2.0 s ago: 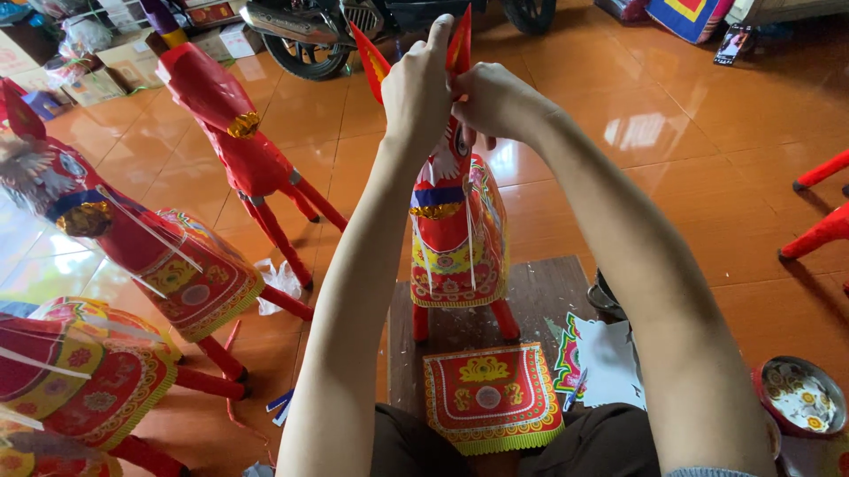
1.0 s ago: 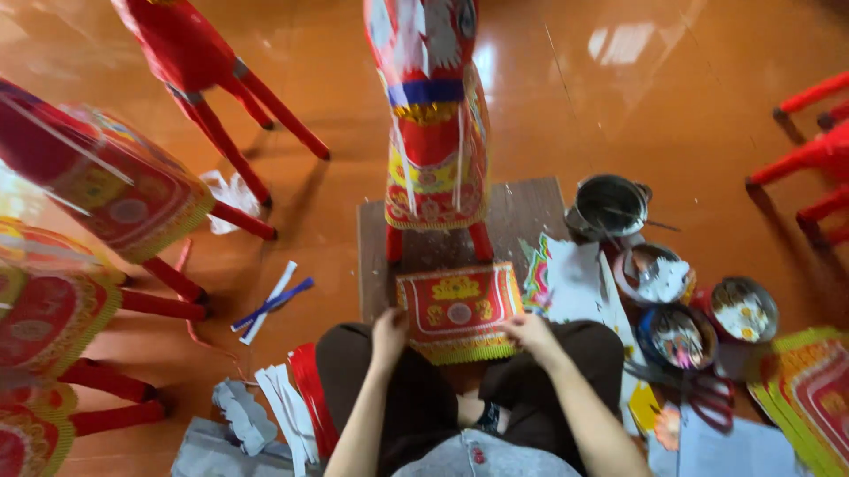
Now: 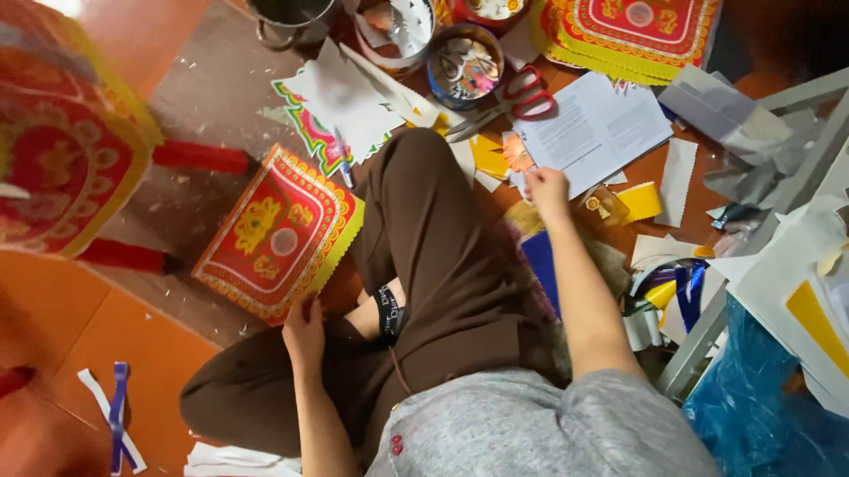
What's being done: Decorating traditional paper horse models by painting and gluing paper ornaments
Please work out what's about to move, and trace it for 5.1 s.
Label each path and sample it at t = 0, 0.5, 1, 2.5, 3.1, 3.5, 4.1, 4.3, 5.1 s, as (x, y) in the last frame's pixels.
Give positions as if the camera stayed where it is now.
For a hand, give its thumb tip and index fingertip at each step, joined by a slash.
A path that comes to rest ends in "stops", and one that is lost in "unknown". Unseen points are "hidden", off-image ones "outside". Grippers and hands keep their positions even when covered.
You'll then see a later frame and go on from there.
peach paper flower: (517, 151) (512, 150) (425, 220) (384, 225) (300, 254) (296, 240) (280, 256) (258, 256) (238, 242)
thin dark glue brush: hidden hidden hidden hidden hidden (280, 33) (262, 26) (229, 33) (275, 274)
left hand: (318, 300)/(310, 293) (315, 305)/(313, 298) (419, 261)/(412, 234) (377, 262)/(386, 235) (295, 272)/(299, 268) (285, 252)/(286, 239) (254, 264)/(260, 259) (231, 273)/(237, 264) (213, 283)/(216, 276)
right hand: (525, 175)/(524, 178) (512, 158)/(514, 164) (435, 236)/(434, 228) (392, 244)/(400, 247) (305, 43)/(304, 41) (321, 60)/(303, 45) (287, 54)/(275, 59) (258, 64)/(250, 65) (328, 275)/(307, 276)

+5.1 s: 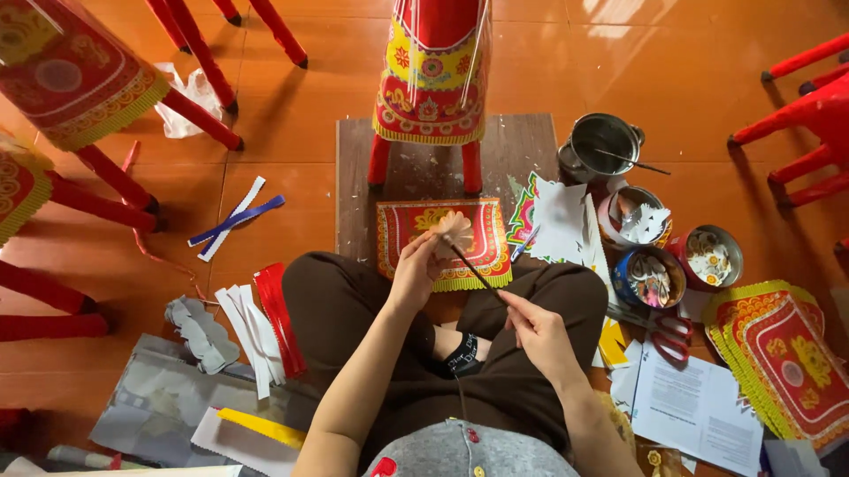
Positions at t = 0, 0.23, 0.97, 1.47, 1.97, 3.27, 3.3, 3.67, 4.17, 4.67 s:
peach paper flower: (452, 232) (447, 235) (412, 280) (386, 294) (387, 291) (398, 282) (397, 283) (397, 273) (416, 268) (417, 272)
thin dark glue brush: (478, 274) (510, 259) (611, 177) (619, 189) (619, 189) hidden hidden hidden hidden hidden
small pink paper flower: hidden hidden hidden hidden hidden hidden hidden (651, 280) (688, 284) (666, 288)
left hand: (437, 238)/(443, 236) (432, 241)/(439, 236) (402, 276)/(411, 271) (409, 285)/(409, 286) (372, 285)/(370, 279) (385, 271)/(390, 275) (385, 271)/(390, 275) (388, 265)/(395, 263) (404, 264)/(417, 260) (404, 267)/(416, 263)
right hand: (512, 312)/(499, 297) (534, 302)/(524, 283) (599, 199)/(601, 191) (653, 256)/(652, 254) (660, 303)/(666, 308) (663, 286)/(666, 278) (662, 288)/(664, 279) (666, 290)/(660, 289) (706, 292)/(708, 283) (661, 310)/(654, 306)

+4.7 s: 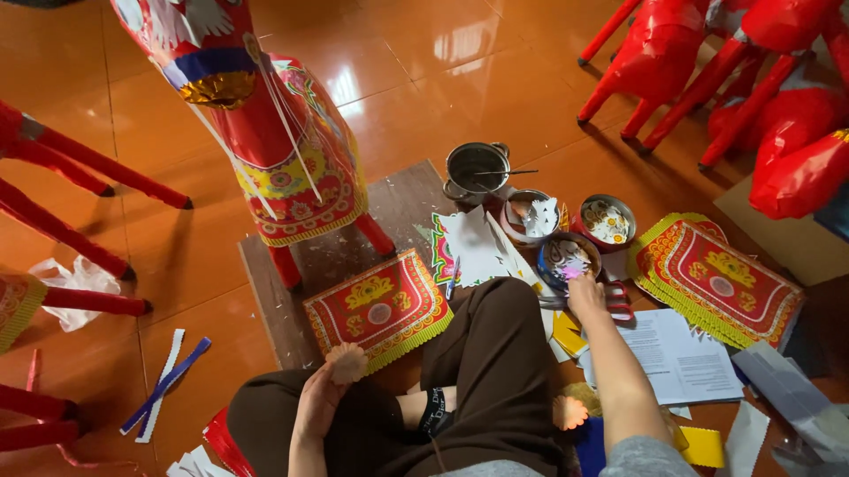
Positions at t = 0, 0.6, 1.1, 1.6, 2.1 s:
peach paper flower: (346, 363) (378, 347) (374, 367) (370, 345) (376, 347)
small pink paper flower: (573, 270) (501, 264) (408, 319) (372, 370) (373, 344)
left hand: (331, 365)/(343, 354) (353, 346)/(367, 335) (355, 367)/(370, 365) (355, 349)/(368, 346) (367, 355)/(380, 349)
right hand: (578, 292)/(572, 290) (506, 267)/(506, 258) (411, 321)/(410, 314) (373, 368)/(375, 364) (378, 350)/(372, 325)

